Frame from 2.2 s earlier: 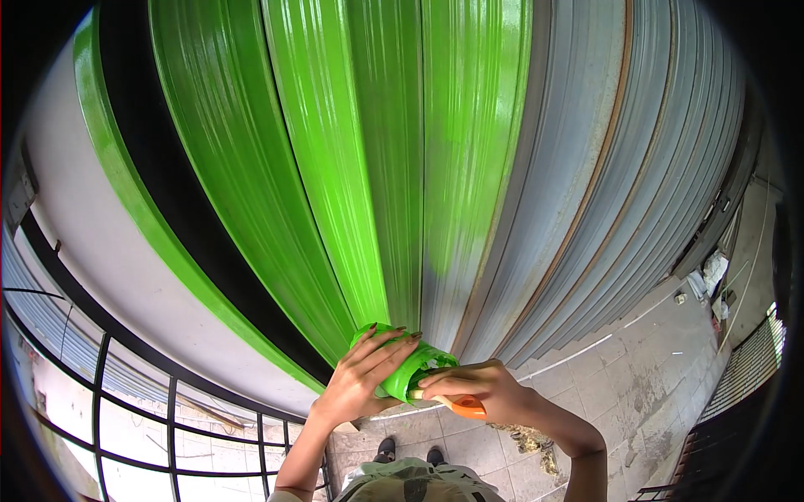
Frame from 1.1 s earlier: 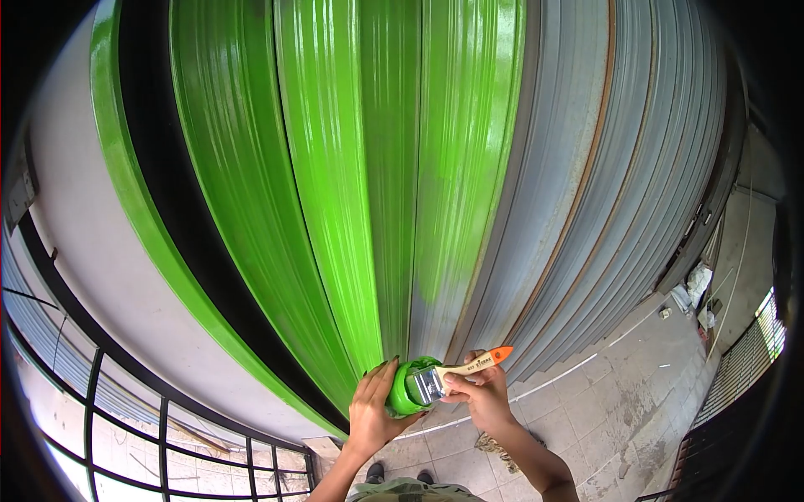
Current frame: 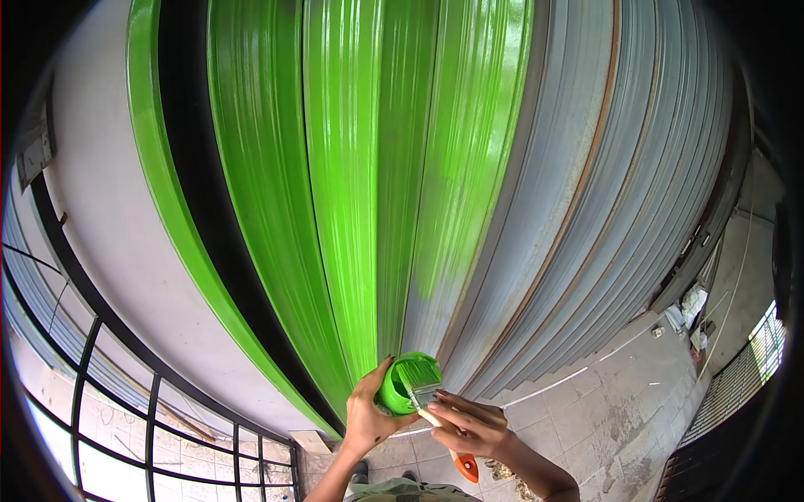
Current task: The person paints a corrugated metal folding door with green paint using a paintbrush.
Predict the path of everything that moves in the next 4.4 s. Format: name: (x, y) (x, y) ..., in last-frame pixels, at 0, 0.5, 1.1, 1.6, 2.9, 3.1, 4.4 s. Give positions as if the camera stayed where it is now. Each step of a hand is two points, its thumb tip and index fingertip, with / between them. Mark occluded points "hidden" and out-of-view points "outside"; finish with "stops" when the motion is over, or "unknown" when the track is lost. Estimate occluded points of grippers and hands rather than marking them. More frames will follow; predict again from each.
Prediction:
small green paint container: (407, 383) (380, 377) (363, 374) (375, 371) (360, 371) (363, 372) (354, 375)
paintbrush with orange-tipped wooden handle: (438, 419) (445, 339) (462, 299) (465, 308) (546, 66) (526, 159) (442, 323)
left hand: (418, 412)/(388, 360) (393, 407)/(367, 355) (361, 405)/(359, 349) (374, 401)/(375, 347) (357, 402)/(363, 350) (356, 402)/(362, 353) (351, 407)/(356, 352)
right hand: (436, 424)/(437, 429) (442, 343)/(439, 344) (464, 298)/(462, 296) (471, 308)/(466, 308) (552, 76)/(525, 57) (535, 167)/(517, 163) (443, 325)/(440, 326)

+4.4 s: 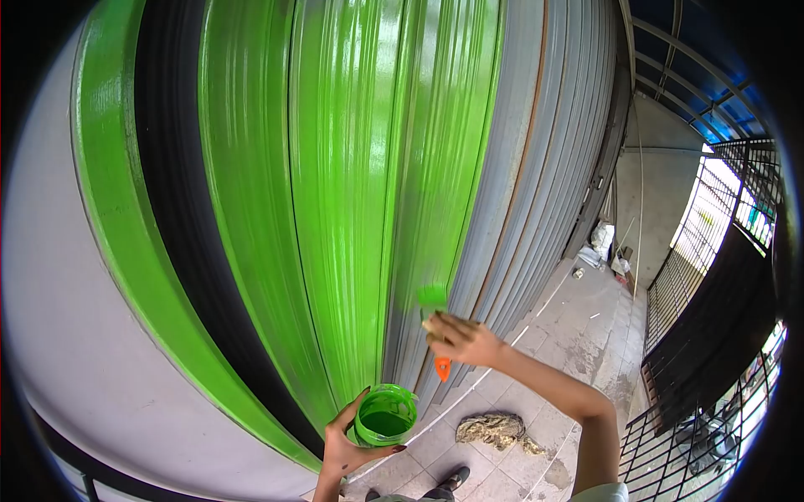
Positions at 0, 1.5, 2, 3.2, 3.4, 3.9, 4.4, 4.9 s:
small green paint container: (383, 417) (372, 425) (372, 425) (372, 429) (372, 429) (378, 431) (394, 430) (391, 428)
paintbrush with orange-tipped wooden handle: (437, 331) (429, 318) (416, 357) (407, 347) (409, 362) (462, 395) (437, 456) (459, 460)
left hand: (401, 448)/(370, 394) (386, 455)/(360, 404) (385, 454)/(359, 404) (385, 457)/(360, 406) (385, 457)/(360, 406) (392, 455)/(362, 405) (396, 452)/(382, 407) (392, 453)/(386, 410)
right hand: (437, 333)/(438, 335) (430, 315)/(428, 314) (415, 358)/(418, 357) (406, 353)/(405, 352) (410, 356)/(408, 355) (449, 408)/(453, 394) (450, 457)/(432, 447) (450, 477)/(443, 467)

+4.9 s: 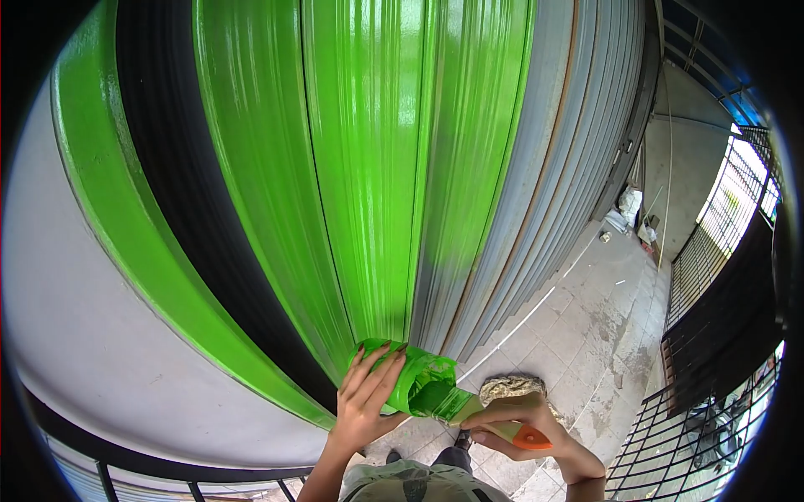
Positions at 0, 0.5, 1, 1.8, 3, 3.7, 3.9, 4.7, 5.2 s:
paintbrush with orange-tipped wooden handle: (484, 418) (480, 414) (487, 384) (485, 390) (447, 310) (440, 306) (448, 291) (436, 296) (443, 276)
left hand: (409, 407)/(404, 356) (401, 408)/(414, 363) (406, 403)/(410, 354) (422, 397)/(401, 344) (425, 403)/(396, 354) (419, 406)/(390, 355) stops
right hand: (472, 438)/(465, 425) (464, 420)/(462, 404) (472, 388)/(463, 383) (490, 393)/(486, 378) (447, 315)/(435, 299) (441, 310)/(433, 298) (445, 296)/(438, 281) (436, 297)/(427, 286) (442, 278)/(435, 262)

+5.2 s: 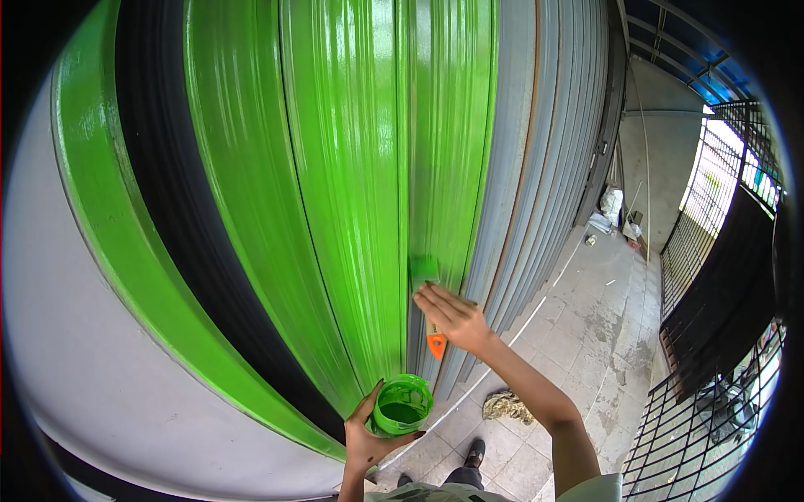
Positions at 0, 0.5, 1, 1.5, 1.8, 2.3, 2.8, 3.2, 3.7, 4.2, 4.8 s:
paintbrush with orange-tipped wooden handle: (430, 306) (429, 295) (435, 321) (448, 257) (426, 343) (449, 314) (489, 340) (465, 423) (446, 421) (464, 386) (465, 342)
left hand: (417, 433)/(384, 385) (418, 433)/(383, 386) (420, 431)/(388, 386) (419, 431)/(386, 387) (418, 432)/(387, 387) (417, 434)/(383, 388) (420, 433)/(385, 383) (420, 427)/(407, 376) (413, 433)/(418, 378) (420, 427)/(402, 370) (419, 425)/(385, 379)
right hand: (430, 307)/(421, 294) (427, 291)/(419, 276) (424, 321)/(430, 310) (434, 250)/(441, 238) (420, 342)/(422, 335) (445, 319)/(440, 310) (475, 352)/(479, 337) (464, 427)/(452, 424) (437, 430)/(429, 421) (451, 393)/(455, 380) (462, 350)/(459, 345)

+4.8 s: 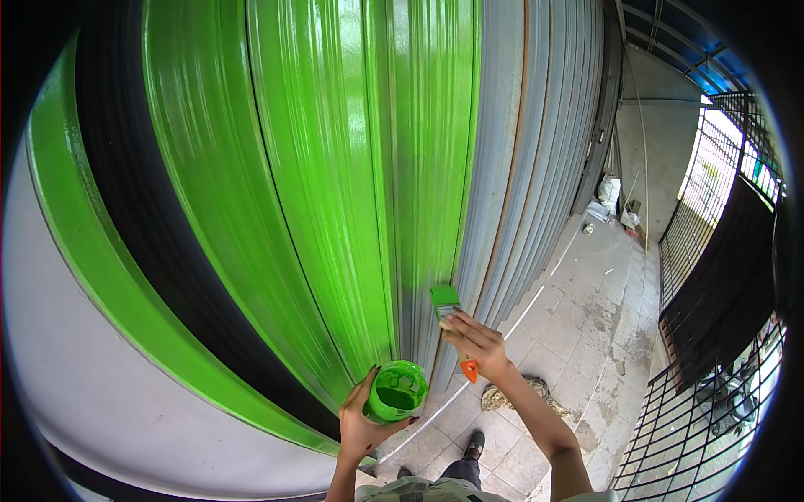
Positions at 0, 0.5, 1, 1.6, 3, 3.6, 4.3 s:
small green paint container: (397, 393) (396, 396) (391, 396) (396, 393) (394, 399) (387, 403) (381, 403)
paintbrush with orange-tipped wooden handle: (456, 331) (464, 289) (461, 305) (478, 285) (461, 320) (447, 343) (439, 359)
left hand: (410, 419)/(373, 370) (410, 422)/(375, 373) (407, 424)/(383, 383) (412, 420)/(389, 381) (414, 423)/(388, 384) (403, 429)/(381, 389) (398, 430)/(374, 389)
right hand: (454, 340)/(450, 334) (457, 291)/(456, 291) (456, 304)/(456, 301) (475, 285)/(475, 283) (460, 323)/(457, 323) (446, 348)/(445, 345) (438, 359)/(435, 357)

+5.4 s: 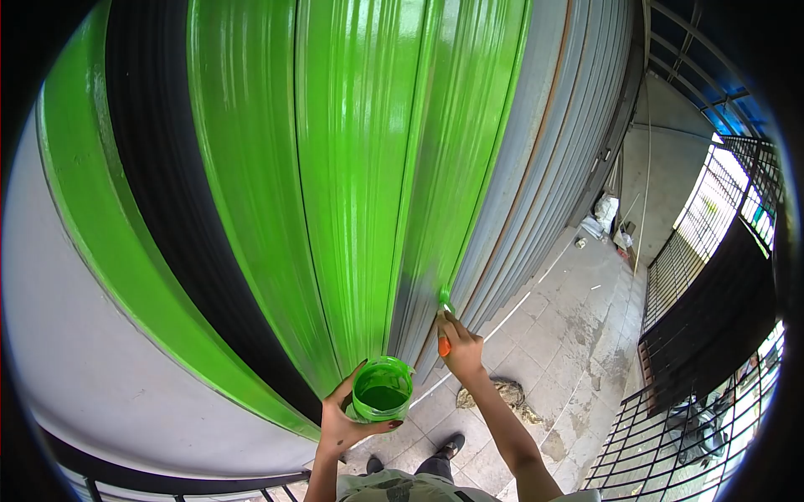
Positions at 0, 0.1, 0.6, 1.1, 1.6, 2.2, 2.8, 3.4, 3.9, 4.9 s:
small green paint container: (381, 389) (380, 390) (380, 390) (379, 390) (378, 390) (378, 389) (379, 391) (384, 394) (401, 382) (403, 376)
paintbrush with orange-tipped wooden handle: (443, 320) (440, 325) (441, 320) (437, 326) (432, 336) (442, 341) (424, 330) (495, 319) (463, 410) (460, 369)
left hand: (397, 423)/(370, 367) (396, 423)/(370, 367) (393, 423)/(364, 366) (391, 424)/(365, 368) (390, 425)/(365, 367) (391, 423)/(364, 367) (395, 425)/(368, 369) (397, 424)/(371, 367) (402, 410)/(403, 353) (413, 403)/(388, 348)
right hand: (442, 325)/(440, 317) (438, 332)/(438, 326) (440, 321)/(439, 321) (433, 326)/(432, 324) (428, 336)/(428, 334) (441, 349)/(433, 341) (420, 339)/(418, 334) (478, 329)/(485, 318) (451, 420)/(445, 406) (447, 370)/(454, 359)

